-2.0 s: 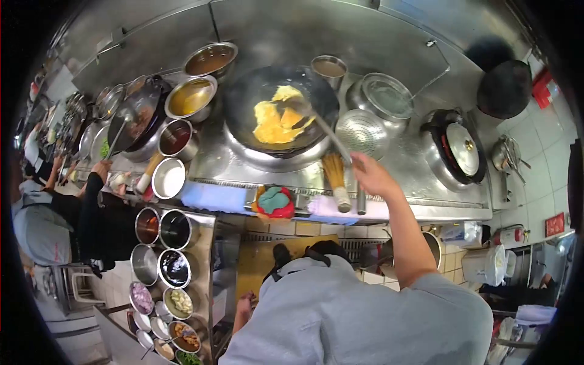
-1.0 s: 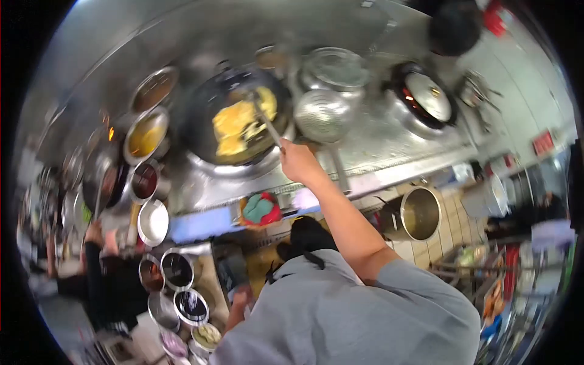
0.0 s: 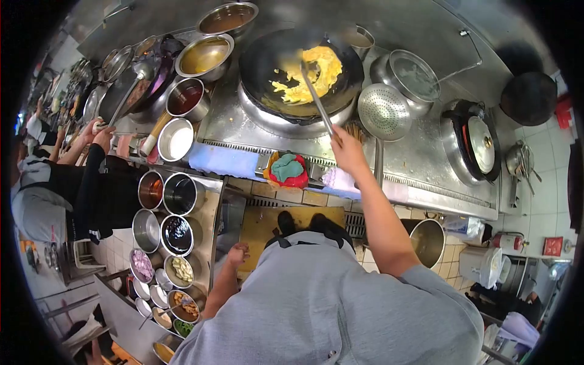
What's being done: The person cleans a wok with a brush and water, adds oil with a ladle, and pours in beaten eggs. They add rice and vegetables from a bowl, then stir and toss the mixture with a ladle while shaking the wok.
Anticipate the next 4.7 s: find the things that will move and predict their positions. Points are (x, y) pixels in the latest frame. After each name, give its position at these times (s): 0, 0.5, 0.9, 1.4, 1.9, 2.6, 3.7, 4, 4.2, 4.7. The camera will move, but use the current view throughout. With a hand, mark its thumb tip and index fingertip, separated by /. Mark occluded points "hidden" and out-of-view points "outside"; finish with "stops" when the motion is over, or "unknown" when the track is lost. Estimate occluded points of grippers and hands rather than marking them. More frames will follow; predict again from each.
long-handled steel ladle: (312, 91) (309, 96) (324, 87) (315, 83) (344, 140) (337, 102) (343, 91) (303, 99) (349, 97) (360, 95)
black wok: (301, 73) (301, 73) (301, 73) (302, 71) (296, 89) (299, 82) (301, 71) stops
left hand: (246, 248)/(247, 244) (259, 256)/(259, 253) (250, 195)/(249, 190) (299, 115)/(295, 113) (311, 130)/(306, 129) (312, 140)/(307, 140) (302, 132)/(302, 125) (267, 213)/(267, 206) (242, 253)/(239, 254) (289, 278)/(285, 276)
right hand: (334, 140)/(335, 124) (341, 146)/(339, 127) (340, 126)/(339, 119) (327, 131)/(331, 117) (421, 216)/(409, 180) (399, 162)/(390, 133) (367, 142)/(370, 133) (339, 151)/(336, 132) (387, 142)/(383, 121) (405, 130)/(395, 114)

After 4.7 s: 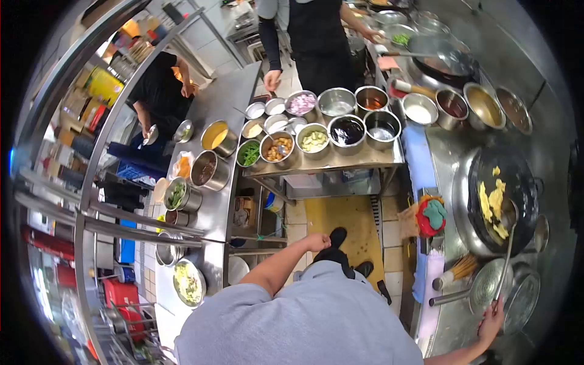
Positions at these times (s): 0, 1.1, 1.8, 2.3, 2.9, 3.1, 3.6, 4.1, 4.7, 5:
long-handled steel ladle: (507, 251) hidden (542, 277) (553, 287) (511, 207) (495, 205) (496, 206) (502, 214) (498, 228) (516, 198)
black wok: (501, 199) (501, 199) (501, 199) (501, 199) (504, 198) (504, 199) (506, 196) (498, 199) (488, 202) (499, 204)
left hand: (330, 245)/(329, 242) (389, 273)/(400, 265) (370, 222)/(374, 220) (408, 204)/(410, 203) (480, 211)/(477, 210) (481, 209)/(480, 208) (476, 213)/(476, 210) (479, 220)/(477, 215) (483, 214)/(482, 210) (462, 224)/(461, 219)
right hand: (489, 305)/(499, 290) outside (492, 313)/(501, 313) (514, 307)/(518, 306) (483, 234)/(495, 233) (465, 255)/(479, 250) (461, 262)/(479, 254) (487, 268)/(498, 254) (479, 308)/(493, 292) (490, 249)/(501, 239)

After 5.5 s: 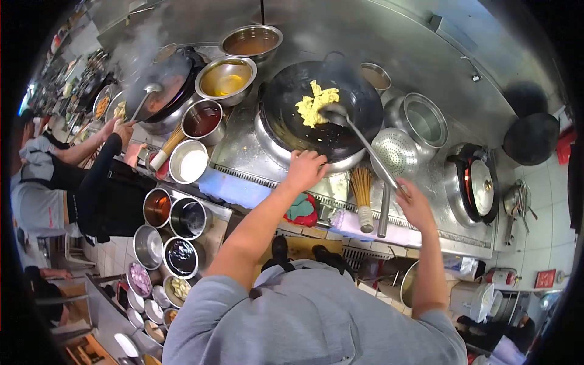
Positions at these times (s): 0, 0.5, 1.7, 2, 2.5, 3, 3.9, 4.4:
long-handled steel ladle: (363, 141) (356, 137) (351, 155) (350, 159) (398, 127) (411, 142) (354, 141) hidden
perforated steel bowl: hidden hidden outside outside (293, 203) (331, 85) (244, 308) outside
left hand: (327, 169)/(325, 165) (280, 312)/(283, 311) outside outside (289, 250)/(278, 237) (310, 104)/(310, 80) (267, 327)/(259, 320) outside
right hand: (400, 199)/(400, 179) (388, 188)/(385, 167) outside (357, 183)/(358, 157) (421, 178)/(414, 175) (439, 210)/(432, 199) (376, 157)/(377, 164) (305, 221)/(300, 204)

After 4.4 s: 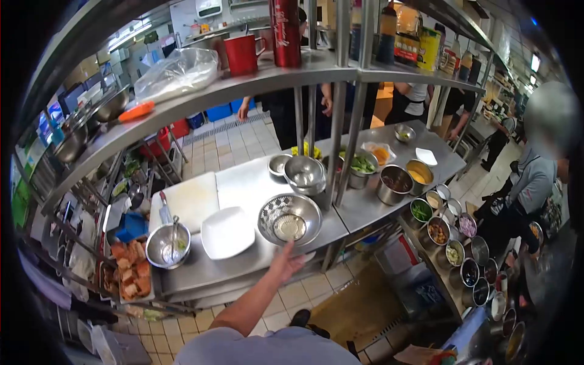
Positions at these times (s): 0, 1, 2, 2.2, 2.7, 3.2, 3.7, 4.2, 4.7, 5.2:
dark sauce squeeze bottle with red cap: (387, 35) (384, 28) outside hidden (510, 352) (421, 56) hidden hidden hidden hidden
left hand: (294, 245)/(290, 246) (376, 25)/(355, 4) unknown
right hand: (489, 358)/(487, 360) outside unknown

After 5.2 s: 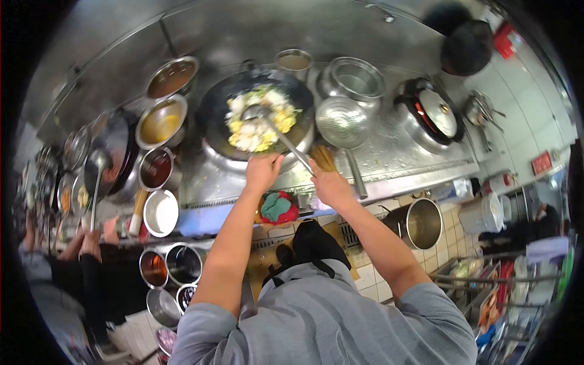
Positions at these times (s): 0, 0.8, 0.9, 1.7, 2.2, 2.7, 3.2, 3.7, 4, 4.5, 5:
long-handled steel ladle: (283, 139) (280, 142) (292, 160) (292, 144) (279, 57) (277, 55) (289, 73) (274, 70) (258, 67) (279, 84) (311, 124)
black wok: (256, 115) (258, 137) (254, 126) (257, 117) (256, 113) (256, 114) (255, 114) (256, 113) (257, 114) (257, 114) (262, 137)
left hand: (283, 157)/(278, 156) (293, 197)/(287, 198) (289, 184)/(284, 184) (285, 161)/(279, 163) (279, 157)/(274, 158) (281, 158)/(274, 160) (280, 159)/(274, 161) (280, 158)/(272, 160) (281, 158)/(274, 160) (280, 157)/(273, 160) (295, 178)/(285, 184)
right hand: (318, 179)/(318, 158) (343, 189)/(329, 166) (362, 202)/(345, 178) (338, 150)/(329, 152) outside/(298, 7) (273, 5)/(282, 15) (289, 23)/(297, 35) (271, 23)/(278, 34) (252, 16)/(263, 26) (291, 48)/(299, 61) (359, 66)/(365, 87)

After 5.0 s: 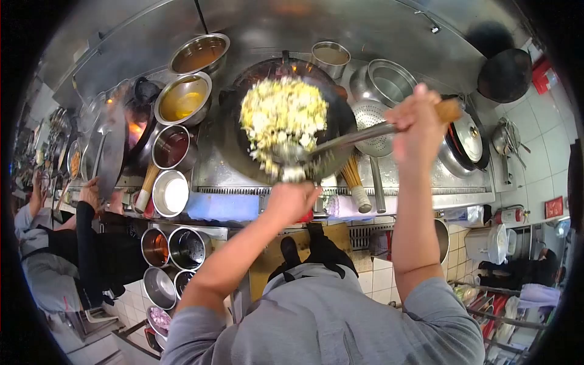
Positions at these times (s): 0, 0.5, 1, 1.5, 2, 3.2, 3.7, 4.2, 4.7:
long-handled steel ladle: (351, 138) (354, 131) (334, 124) (313, 125) (319, 138) (307, 129) (313, 83) (312, 84) (311, 76)
black wok: (287, 130) (287, 142) (281, 118) (282, 116) (284, 141) (283, 121) (282, 129) (281, 104) (289, 102)
left hand: (319, 185)/(307, 189) (321, 193)/(306, 198) (319, 174)/(309, 179) (315, 194)/(305, 197) (317, 210)/(307, 212) (315, 194)/(308, 196) (318, 193)/(308, 196) (303, 156)/(296, 156) (304, 159)/(296, 157)
right hand: (416, 85)/(417, 110) (399, 49)/(406, 73) (380, 59)/(386, 79) (372, 90)/(373, 108) (368, 114)/(371, 130) (367, 99)/(367, 112) (373, 9)/(376, 35) (339, 14)/(342, 25) (314, 14)/(319, 28)

